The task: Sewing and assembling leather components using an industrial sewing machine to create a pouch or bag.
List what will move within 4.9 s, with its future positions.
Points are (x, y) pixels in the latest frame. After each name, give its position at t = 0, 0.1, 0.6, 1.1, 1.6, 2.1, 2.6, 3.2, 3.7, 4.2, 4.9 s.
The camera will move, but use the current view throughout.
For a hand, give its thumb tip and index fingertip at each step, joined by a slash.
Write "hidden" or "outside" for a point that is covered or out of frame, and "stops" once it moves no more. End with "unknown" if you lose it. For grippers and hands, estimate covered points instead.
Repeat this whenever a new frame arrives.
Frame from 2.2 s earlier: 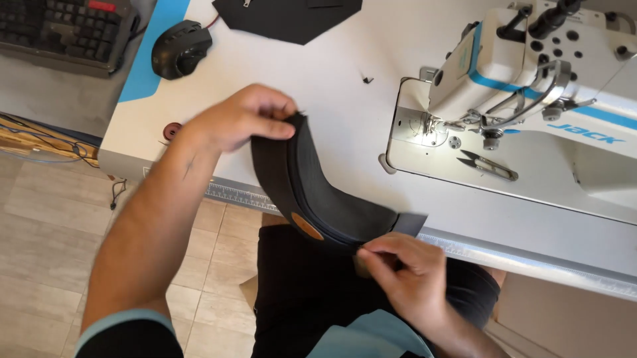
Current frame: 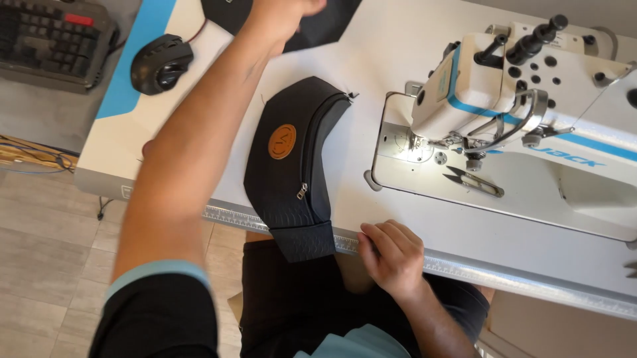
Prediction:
black zippered pouch panel with tan logo patch: (294, 164) (294, 164) (294, 164) (267, 163) (274, 178) (274, 160) (300, 157) (282, 176) (300, 185) (295, 154) (298, 147)
small black fabric piece: hidden (315, 67) (372, 219) (356, 209) (350, 183) (392, 223) (384, 228) (372, 257) (359, 203) (389, 216) (542, 194)
right hand: (359, 233)/(362, 231) (368, 234)/(367, 232) (396, 232)/(398, 225) (377, 228)/(381, 209) (367, 205)/(373, 189) (409, 261)/(415, 232) (406, 213)/(394, 214) (383, 241)/(381, 249) (377, 185)/(373, 190) (410, 198)/(407, 204) (439, 197)/(442, 190)

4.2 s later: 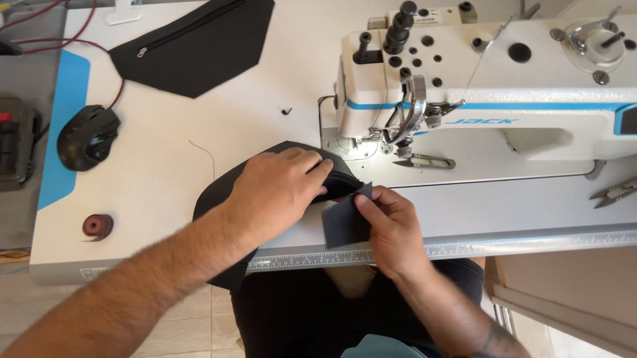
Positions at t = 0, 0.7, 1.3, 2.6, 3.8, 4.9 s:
black zippered pouch panel with tan logo patch: (231, 189) (236, 180) (239, 186) (278, 245) (266, 230) (263, 235)
small black fabric piece: (345, 220) (479, 157) stops
left hand: (319, 188)/(324, 169) (319, 167)/(322, 163) (325, 170)/(338, 168) (330, 242)/(349, 157) (317, 230)/(349, 152) (310, 216)/(338, 149)
right hand: (360, 196)/(359, 203) (387, 187)/(387, 180) (360, 186)/(363, 170) (350, 212)/(357, 204) (350, 221)/(357, 187) (342, 218)/(345, 200)

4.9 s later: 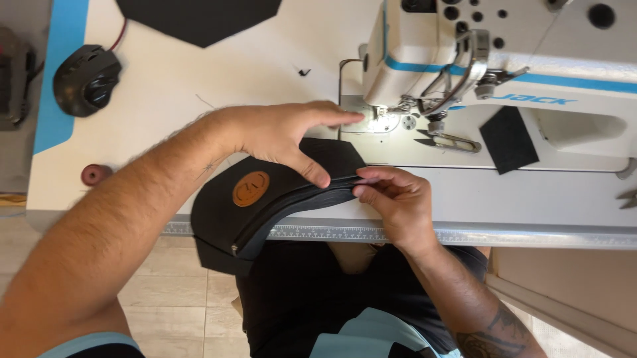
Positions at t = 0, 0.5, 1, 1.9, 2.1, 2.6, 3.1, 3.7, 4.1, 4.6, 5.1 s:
black zippered pouch panel with tan logo patch: (271, 201) (267, 193) (279, 195) (287, 201) (293, 191) (279, 199) (259, 224) (284, 220) (270, 201) (269, 196) (267, 207)
left hand: (325, 185)/(361, 116) (298, 248)/(300, 238) (270, 230)/(279, 211) (300, 262)/(319, 223) (273, 230)/(292, 209) (254, 261)/(267, 234) (318, 205)/(340, 121) (327, 175)/(380, 117) (315, 164)/(377, 123) (331, 132)/(368, 116) (357, 154)/(367, 128)
right hand: (355, 192)/(360, 173) (364, 183)/(370, 170) (362, 184)/(367, 173) (376, 193)/(377, 182) (382, 188)/(385, 178) (371, 185)/(373, 174) (357, 190)/(358, 177) (375, 182)/(378, 167) (369, 186)/(382, 159) (357, 191)/(362, 172) (366, 177)/(365, 171)

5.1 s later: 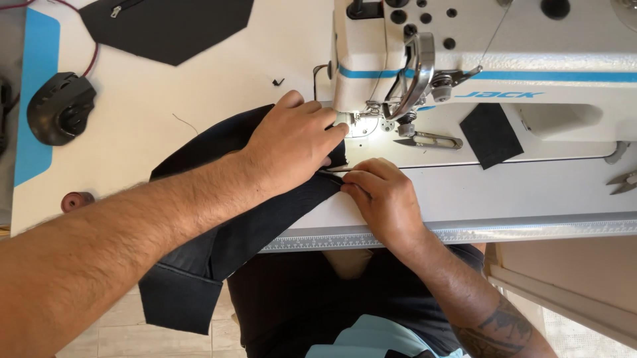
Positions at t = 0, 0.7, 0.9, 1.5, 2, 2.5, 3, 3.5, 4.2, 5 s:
black zippered pouch panel with tan logo patch: (247, 221) (244, 205) (243, 206) (241, 199) (241, 196) (245, 202) (239, 213) (244, 179) (245, 170) (242, 166)
left hand: (334, 160)/(342, 133) (325, 155)/(328, 134) (325, 156)/(329, 134) (323, 154)/(334, 121) (319, 154)/(331, 119) (351, 306)/(358, 270) (320, 197)/(327, 180) (323, 146)/(332, 136) (328, 154)/(325, 153) (325, 157)/(329, 156)
right hand: (346, 182)/(344, 176) (348, 181)/(345, 178) (346, 185)/(346, 181) (347, 168)/(345, 156) (351, 165)/(346, 159) (349, 158)/(348, 157) (343, 160)/(342, 155) stops

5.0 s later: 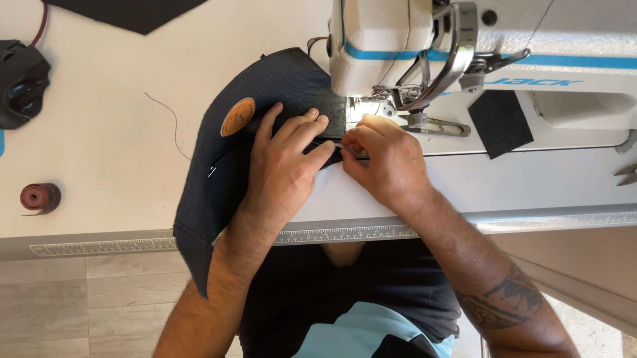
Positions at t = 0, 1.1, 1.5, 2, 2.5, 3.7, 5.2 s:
black zippered pouch panel with tan logo patch: (234, 157) (240, 157) (241, 154) (241, 155) (241, 152) (250, 132) (252, 119)
left hand: (327, 147)/(331, 146) (330, 141)/(338, 140) (331, 141)/(338, 137) (332, 141)/(337, 134) (332, 142)/(338, 135) (341, 119)/(349, 117) (347, 105)/(346, 105)
right hand: (345, 150)/(347, 143) (356, 150)/(349, 141) (366, 107)/(407, 77) (375, 94)/(399, 85) (427, 107)/(437, 107) (362, 175)/(364, 143) (359, 175)/(364, 129)

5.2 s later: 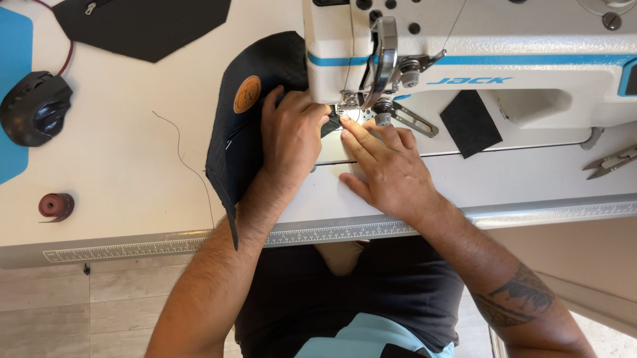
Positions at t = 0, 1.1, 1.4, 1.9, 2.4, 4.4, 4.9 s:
left hand: (329, 114)/(328, 113) (323, 117)/(320, 134) (321, 116)/(320, 135) (322, 114)/(324, 131) (324, 110)/(321, 132) (319, 109)/(323, 120) (324, 109)/(325, 113)
right hand: (342, 174)/(343, 133) (342, 175)/(344, 140) (343, 173)/(344, 137) (342, 172)/(345, 135) (343, 172)/(347, 137) (555, 120)/(562, 103) unknown

